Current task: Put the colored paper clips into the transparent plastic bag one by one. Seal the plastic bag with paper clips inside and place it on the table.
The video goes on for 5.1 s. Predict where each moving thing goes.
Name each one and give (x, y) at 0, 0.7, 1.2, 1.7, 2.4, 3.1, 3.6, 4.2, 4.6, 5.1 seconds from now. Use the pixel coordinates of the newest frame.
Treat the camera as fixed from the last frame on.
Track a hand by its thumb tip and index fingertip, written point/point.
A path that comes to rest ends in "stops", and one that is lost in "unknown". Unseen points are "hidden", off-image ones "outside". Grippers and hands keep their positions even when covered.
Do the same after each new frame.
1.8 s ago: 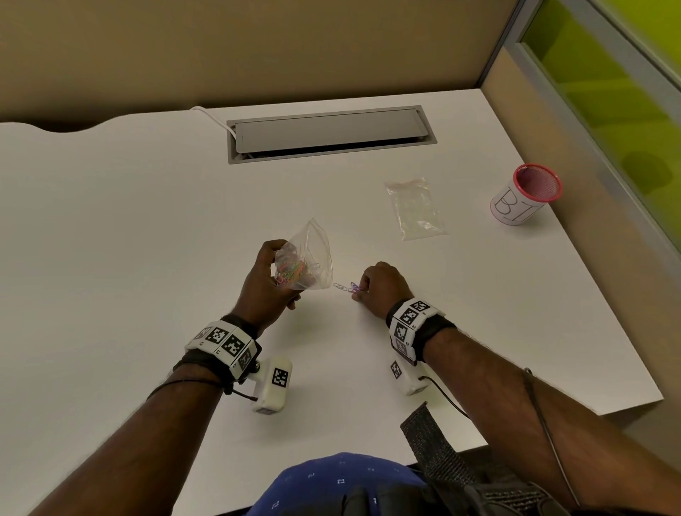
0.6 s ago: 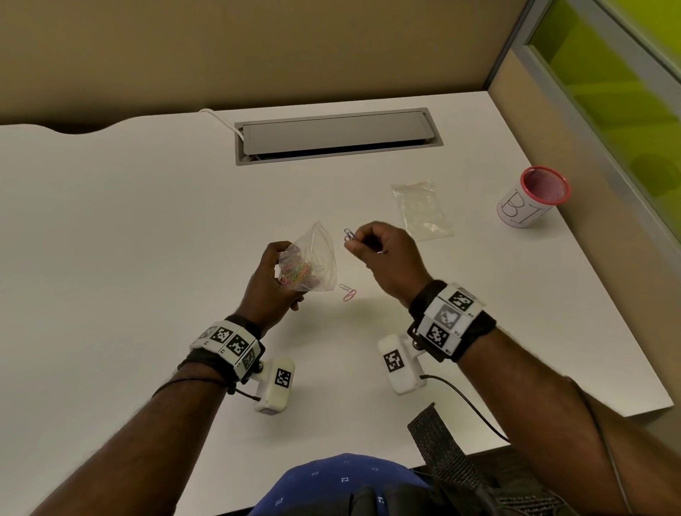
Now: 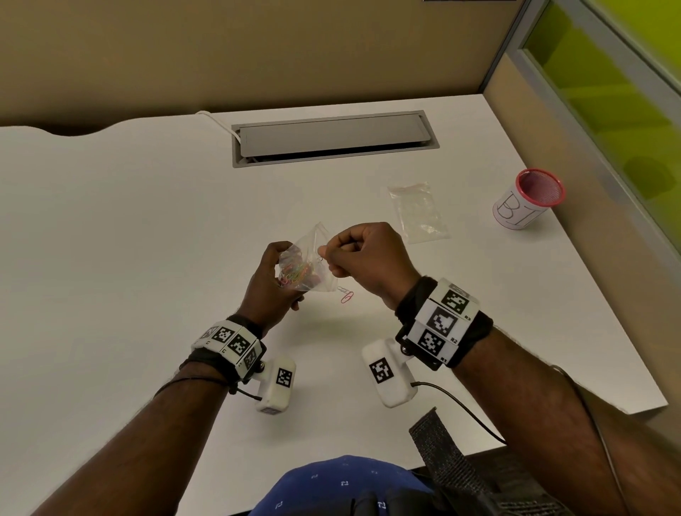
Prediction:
clear zip bag of colored paper clips: (308, 263) (301, 265) (302, 266) (299, 267) (304, 265) (308, 264) (306, 252) (326, 268) (327, 278) (326, 278)
blue paper clip: (330, 249) (312, 264) (313, 265) (310, 267) (314, 265) hidden hidden hidden hidden hidden
pink paper clip: (347, 297) (347, 298) (344, 297) (341, 286) (344, 251) hidden hidden hidden hidden hidden
left hand: (311, 285)/(297, 253) (300, 290)/(288, 256) (299, 291)/(289, 257) (300, 292)/(287, 257) (303, 288)/(290, 254) (308, 287)/(298, 252) (321, 277)/(296, 244) (312, 254)/(312, 245) (325, 258)/(324, 258) (318, 258)/(318, 260)
right hand: (327, 252)/(331, 254) (349, 306)/(348, 295) (348, 301)/(348, 299) (342, 294)/(349, 288) (344, 260)/(354, 260) (318, 252)/(332, 247) (313, 262)/(320, 259) (339, 253)/(338, 246) (328, 261)/(333, 258) (342, 263)/(341, 261)

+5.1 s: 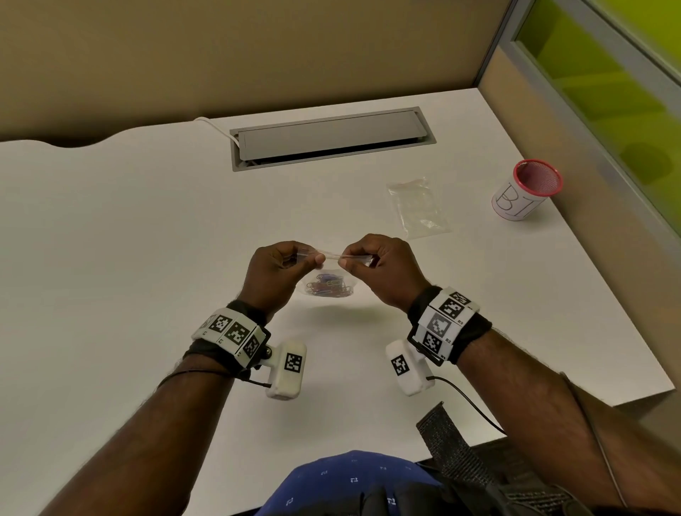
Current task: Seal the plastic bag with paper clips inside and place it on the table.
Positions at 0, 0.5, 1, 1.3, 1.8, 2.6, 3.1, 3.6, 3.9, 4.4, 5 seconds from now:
clear zip bag of colored paper clips: (329, 276) (327, 273) (333, 272) (330, 270) (325, 274) (328, 274) (326, 272) (323, 256) (308, 246) (307, 202) (296, 195)
left hand: (320, 256)/(320, 258) (315, 258)/(309, 258) (311, 262)/(310, 258) (311, 255)/(310, 252) (320, 255)/(320, 255) (320, 254)/(320, 255) (312, 254)/(313, 254) (296, 232)/(298, 236) (275, 218)/(277, 222) (286, 210)/(287, 211) (275, 199)/(276, 201)
right hand: (343, 260)/(343, 257) (353, 260)/(357, 260) (364, 259)/(365, 259) (363, 257)/(364, 256) (326, 256)/(327, 255) (331, 257)/(333, 258) (353, 257)/(354, 258) (329, 278)/(329, 259) (328, 258)/(327, 258) (323, 208)/(324, 208) (311, 192)/(316, 198)

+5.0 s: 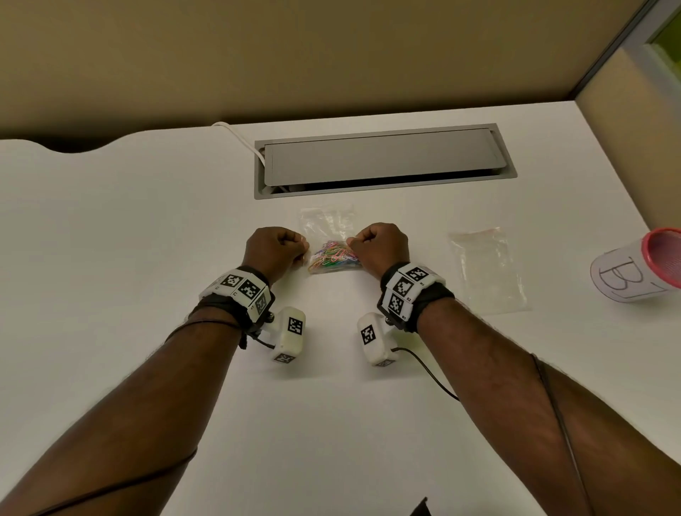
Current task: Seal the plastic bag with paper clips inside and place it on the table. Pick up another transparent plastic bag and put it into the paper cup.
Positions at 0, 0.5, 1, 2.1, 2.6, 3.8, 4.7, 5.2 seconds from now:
empty clear plastic bag: (488, 270) (488, 270) (488, 270) (486, 269) (500, 277) (594, 309) outside outside
left hand: (303, 244)/(305, 248) (304, 242)/(293, 245) (366, 287)/(355, 274) (476, 273)/(459, 270) (478, 275)/(478, 275) (558, 302)/(570, 288) (601, 316)/(590, 261) outside/(652, 222)
right hand: (350, 239)/(356, 247) (358, 241)/(372, 245) (441, 289)/(451, 285) (506, 272)/(520, 275) (514, 273)/(525, 272) (635, 305)/(638, 285) outside outside

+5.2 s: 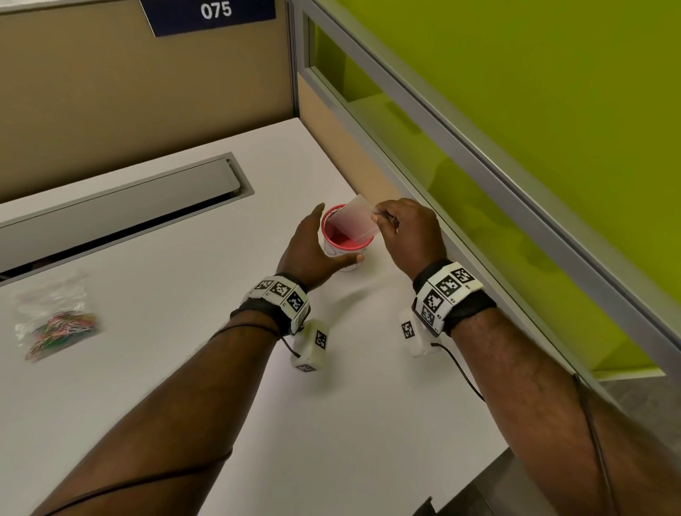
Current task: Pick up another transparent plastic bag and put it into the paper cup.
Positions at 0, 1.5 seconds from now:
empty clear plastic bag: (354, 219) (343, 228)
left hand: (359, 256)/(321, 206) (345, 268)/(296, 208)
right hand: (379, 213)/(376, 210) (353, 231)/(354, 211)

